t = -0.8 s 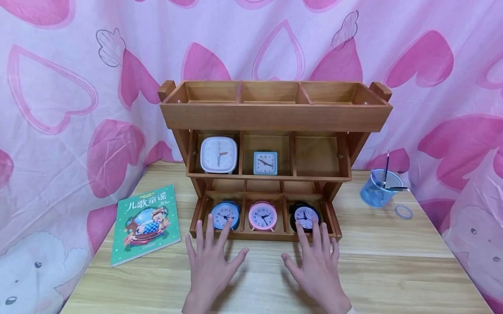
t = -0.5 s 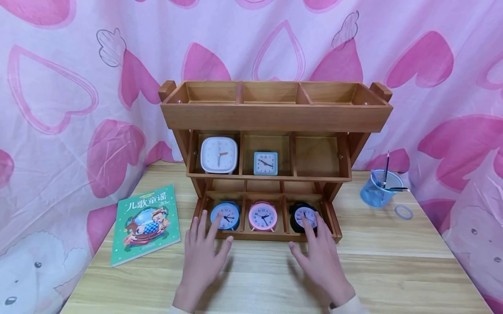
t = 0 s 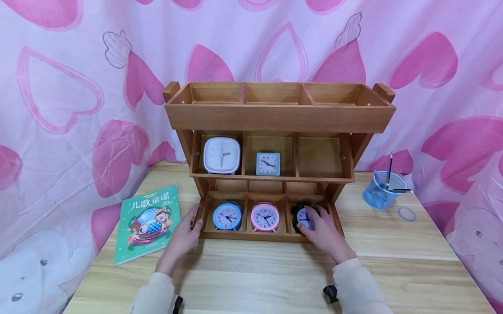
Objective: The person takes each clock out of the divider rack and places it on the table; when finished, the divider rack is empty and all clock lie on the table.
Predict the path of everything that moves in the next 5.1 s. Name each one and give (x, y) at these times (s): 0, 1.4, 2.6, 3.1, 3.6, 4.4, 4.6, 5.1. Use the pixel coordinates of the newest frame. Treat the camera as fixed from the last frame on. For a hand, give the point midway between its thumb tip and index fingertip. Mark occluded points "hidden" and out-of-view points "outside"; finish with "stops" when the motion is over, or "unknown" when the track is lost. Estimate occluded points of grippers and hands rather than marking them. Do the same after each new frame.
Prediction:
black round alarm clock: (305, 218) (361, 220) (356, 223) stops
pink round alarm clock: (265, 216) (265, 216) (265, 216) (262, 215) (262, 215) (332, 221) (375, 225) (400, 234)
right hand: (305, 217) (361, 220) (292, 216) (255, 220) (254, 219) (330, 222) (373, 225) (401, 230)

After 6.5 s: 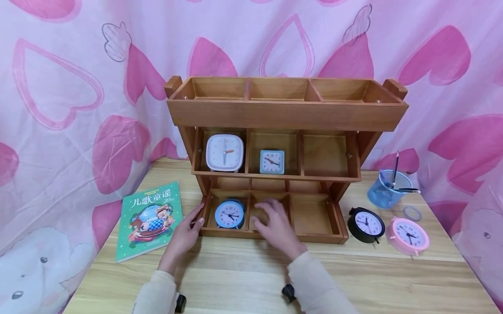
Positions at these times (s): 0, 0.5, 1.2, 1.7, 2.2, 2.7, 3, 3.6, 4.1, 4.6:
blue round alarm clock: (229, 215) (226, 213) (224, 211) (224, 205) (273, 209) (381, 224) (441, 234) (445, 250) stops
right hand: (255, 214) (219, 218) (216, 218) (218, 209) (270, 212) (382, 221) (445, 229) (447, 246) (424, 208) (309, 162)

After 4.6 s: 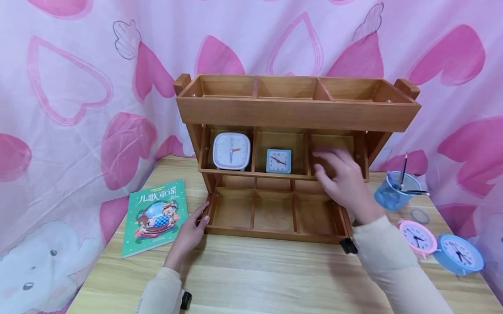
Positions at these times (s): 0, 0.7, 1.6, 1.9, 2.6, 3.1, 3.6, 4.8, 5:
small teal square clock: (278, 160) (278, 161) (281, 157) (299, 158) (374, 236) (379, 266) stops
right hand: (316, 162) (285, 153) (290, 151) (312, 151) (388, 229) (390, 258) (388, 259) (305, 179) (273, 154)

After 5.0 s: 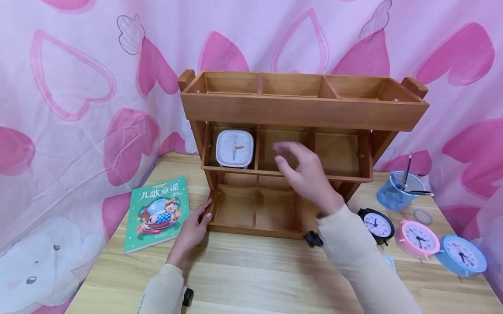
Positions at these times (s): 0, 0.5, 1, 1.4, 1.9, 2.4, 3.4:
white rounded-square clock: (234, 148) (234, 148) (234, 149) (235, 149) (246, 151) (291, 209) (429, 281)
right hand: (277, 153) (241, 135) (240, 138) (242, 140) (258, 139) (304, 193) (444, 264)

